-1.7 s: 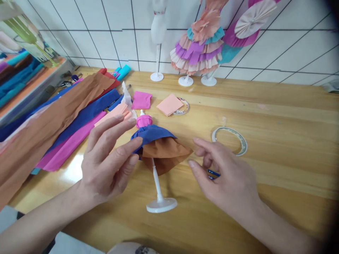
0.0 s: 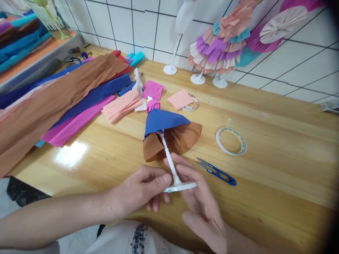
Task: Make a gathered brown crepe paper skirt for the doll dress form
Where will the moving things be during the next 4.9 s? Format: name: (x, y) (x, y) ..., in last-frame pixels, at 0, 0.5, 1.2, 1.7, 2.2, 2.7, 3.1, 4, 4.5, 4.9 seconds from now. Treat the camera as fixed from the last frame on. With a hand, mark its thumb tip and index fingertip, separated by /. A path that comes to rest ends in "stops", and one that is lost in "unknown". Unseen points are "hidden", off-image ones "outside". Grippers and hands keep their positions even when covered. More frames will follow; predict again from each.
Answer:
doll dress form with blue and brown paper skirt: (164, 131) (167, 137) (169, 139) (167, 137) (173, 134) (179, 134) (178, 133) (174, 136) (170, 135) (169, 135)
left hand: (177, 173)/(170, 197) (191, 187)/(176, 207) (156, 148)/(155, 142) (151, 138)/(159, 138) (166, 147)/(159, 152) (172, 148)/(171, 145) (172, 132)/(168, 142) (162, 124)/(158, 134) (156, 124)/(154, 134) (154, 127)/(151, 133)
right hand: (188, 209)/(180, 169) (204, 202)/(182, 164) (194, 177)/(183, 163) (179, 148)/(179, 148) (181, 148)/(185, 150) (184, 147)/(186, 149) (181, 150)/(179, 146) (171, 143)/(177, 146) (167, 134)/(175, 144) (162, 142)/(166, 144)

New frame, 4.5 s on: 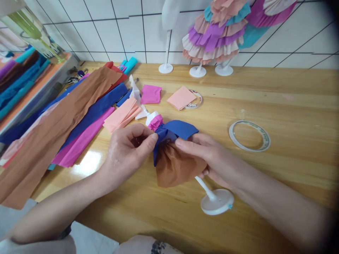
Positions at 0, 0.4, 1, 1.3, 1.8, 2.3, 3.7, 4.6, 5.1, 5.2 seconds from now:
left hand: (156, 136)/(155, 146) (154, 139)/(153, 146) (154, 155)/(159, 155) (153, 156)/(156, 151) (150, 148)/(151, 143) (147, 148)/(151, 135) (149, 150)/(151, 137) (148, 152)/(158, 138) stops
right hand: (169, 145)/(181, 154) (167, 153)/(171, 154) (181, 143)/(184, 153) (176, 136)/(178, 145) (170, 154)/(164, 147) (165, 159)/(155, 157) (170, 151)/(157, 155) (170, 160)/(158, 151) (171, 158)/(158, 146) (171, 157)/(160, 143)

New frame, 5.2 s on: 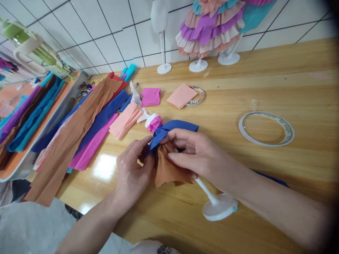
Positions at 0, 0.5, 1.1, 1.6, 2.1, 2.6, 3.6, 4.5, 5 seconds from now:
left hand: (147, 152)/(155, 139) (148, 153)/(156, 139) (149, 145)/(155, 139) (150, 146)/(155, 139) (155, 149)/(158, 139) (148, 146)/(151, 137) (151, 148)/(154, 139) (153, 158)/(156, 134) (154, 161)/(157, 136)
right hand: (167, 157)/(156, 144) (172, 157)/(157, 138) (175, 151)/(165, 156) (171, 150)/(156, 148) (172, 152)/(164, 139) (174, 151)/(162, 150) (170, 154)/(157, 139) (173, 161)/(156, 149) (174, 154)/(159, 135)

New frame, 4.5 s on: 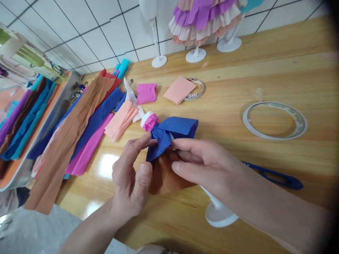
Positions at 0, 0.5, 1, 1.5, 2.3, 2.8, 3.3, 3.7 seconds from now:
doll dress form with blue and brown paper skirt: (167, 148) (166, 147) (168, 146) (170, 148) (168, 147) (169, 149) (180, 152) (171, 154)
left hand: (147, 165)/(149, 136) (149, 167)/(151, 138) (155, 168)/(158, 140) (185, 193)/(161, 141) (151, 165)/(158, 136) (148, 161)/(162, 135) (167, 149)/(168, 146) (122, 204)/(120, 186)
right hand: (170, 165)/(151, 153) (171, 158)/(153, 136) (172, 156)/(154, 141) (185, 149)/(178, 140) (183, 133)/(171, 135) (193, 138)/(177, 140) (199, 140)/(178, 136) (209, 191)/(229, 211)

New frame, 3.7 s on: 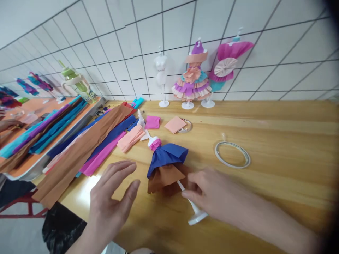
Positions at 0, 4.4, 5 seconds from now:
doll dress form with blue and brown paper skirt: (166, 162) (158, 153) (163, 153)
left hand: (137, 179)/(138, 168) (160, 163)/(157, 162) (162, 162)/(158, 162)
right hand: (188, 190)/(198, 201) (215, 175)/(194, 156) (211, 156)/(199, 151)

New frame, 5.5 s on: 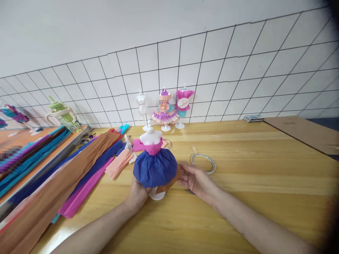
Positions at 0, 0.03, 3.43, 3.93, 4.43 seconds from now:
long brown crepe paper sheet: (61, 180) (61, 180) (66, 176) (80, 190) (114, 226)

